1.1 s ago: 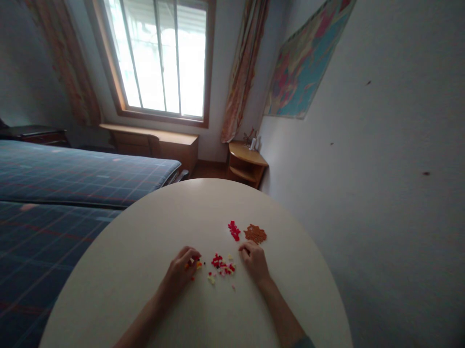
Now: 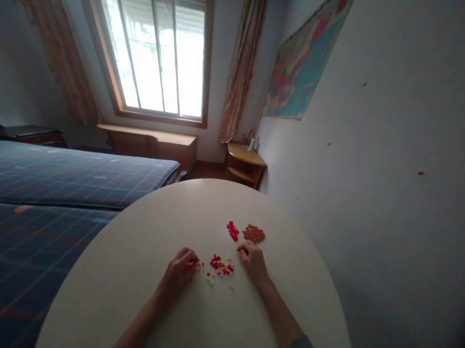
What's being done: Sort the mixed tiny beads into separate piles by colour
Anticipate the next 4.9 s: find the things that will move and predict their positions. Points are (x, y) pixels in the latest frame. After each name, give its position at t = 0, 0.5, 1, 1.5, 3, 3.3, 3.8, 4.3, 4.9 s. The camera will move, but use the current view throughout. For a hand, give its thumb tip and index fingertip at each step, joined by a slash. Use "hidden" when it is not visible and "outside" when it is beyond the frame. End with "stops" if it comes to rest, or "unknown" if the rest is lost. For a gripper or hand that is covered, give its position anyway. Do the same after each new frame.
tiny red bead: hidden hidden (207, 265) (220, 257) (240, 246) (240, 246) (239, 242) (238, 241) hidden
right hand: (244, 251)/(238, 253) (245, 249)/(237, 250) (208, 269)/(205, 268) (220, 256)/(219, 257) (247, 249)/(242, 253) (247, 248)/(241, 252) (246, 249)/(238, 246) stops

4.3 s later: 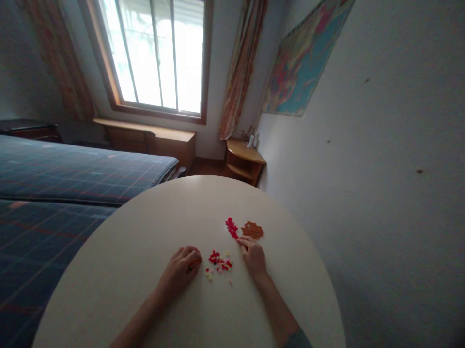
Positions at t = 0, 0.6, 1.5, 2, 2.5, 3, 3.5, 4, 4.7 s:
tiny red bead: hidden hidden (229, 263) (235, 251) (239, 246) (238, 246) (238, 243) (235, 240) (235, 239)
right hand: (244, 245)/(236, 240) (242, 243)/(235, 241) (232, 266)/(229, 264) (235, 251)/(235, 252) (240, 244)/(240, 247) (245, 247)/(241, 249) (244, 246)/(237, 248) (242, 249)/(233, 243) (241, 250)/(232, 241)

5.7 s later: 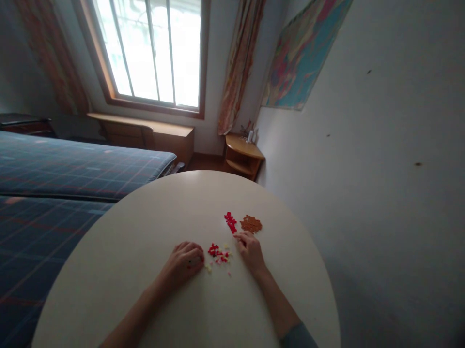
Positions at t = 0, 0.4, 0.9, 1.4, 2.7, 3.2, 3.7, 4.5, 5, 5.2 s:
tiny red bead: (202, 259) (200, 253) hidden hidden hidden hidden (204, 257) (233, 235) stops
left hand: (202, 261)/(203, 262) (197, 256)/(200, 259) (192, 255)/(195, 255) (196, 253)/(196, 255) (195, 249)/(198, 250) (196, 250)/(198, 252) (206, 259)/(203, 264) (199, 254)/(200, 248) (199, 261)/(202, 250) (196, 258)/(200, 253)
right hand: (241, 242)/(232, 238) (241, 242)/(233, 238) (241, 241)/(232, 239) (241, 242)/(232, 240) (240, 243)/(232, 240) (238, 244)/(228, 241) (209, 264)/(203, 261) (235, 239)/(232, 237) (235, 237)/(236, 238) (239, 235)/(239, 238)

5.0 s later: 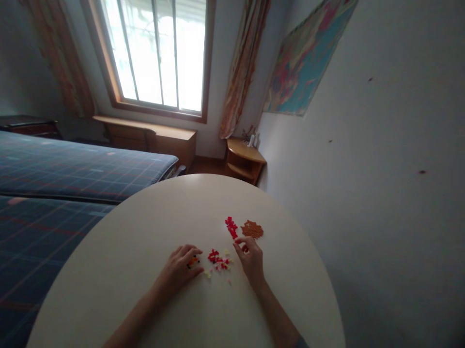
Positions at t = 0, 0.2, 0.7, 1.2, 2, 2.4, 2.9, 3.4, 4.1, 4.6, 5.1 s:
tiny red bead: hidden hidden hidden hidden hidden hidden hidden hidden (225, 260) (236, 240) (236, 239)
right hand: (236, 242)/(236, 244) (239, 240)/(240, 243) (241, 237)/(240, 237) (240, 235)/(238, 234) (244, 240)/(237, 238) (244, 240)/(240, 237) (240, 243)/(234, 240) (228, 261)/(227, 260) (226, 261)/(226, 260) (238, 238)/(237, 241) (238, 243)/(235, 241)

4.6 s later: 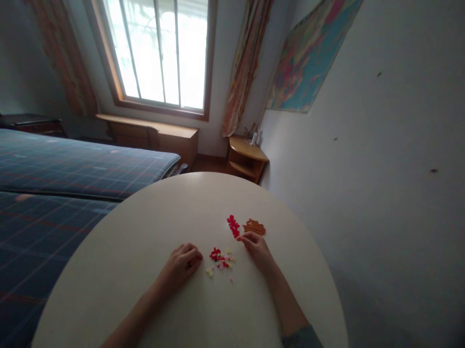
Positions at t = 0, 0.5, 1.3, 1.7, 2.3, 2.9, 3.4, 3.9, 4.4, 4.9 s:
left hand: (198, 260)/(201, 262) (197, 260)/(201, 262) (198, 260)/(201, 262) (198, 260)/(201, 262) (198, 260)/(201, 262) (198, 260)/(201, 262) (197, 260)/(201, 262) (198, 260)/(201, 262) (200, 262)/(202, 260) (200, 278)/(213, 257)
right hand: (240, 237)/(240, 240) (240, 242)/(237, 240) (245, 241)/(240, 239) (246, 241)/(240, 242) (245, 240)/(239, 240) (245, 240)/(239, 237) (246, 240)/(239, 233) (246, 240)/(240, 234) (238, 246)/(228, 242) (233, 254)/(226, 258)

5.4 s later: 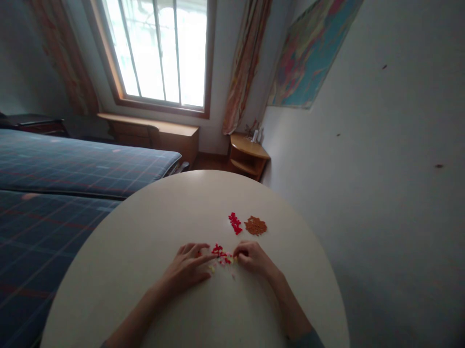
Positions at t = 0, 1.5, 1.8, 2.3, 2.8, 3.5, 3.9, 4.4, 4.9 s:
tiny red bead: (233, 255) (238, 239) (243, 235) (244, 236) (243, 235) (243, 237) (241, 235) (240, 232) (239, 229)
right hand: (242, 256)/(232, 259) (239, 239)/(240, 242) (245, 235)/(245, 235) (246, 237)/(243, 237) (247, 237)/(243, 236) (248, 239)/(241, 240) (248, 239)/(239, 236) (247, 240)/(238, 232) (246, 240)/(238, 230)

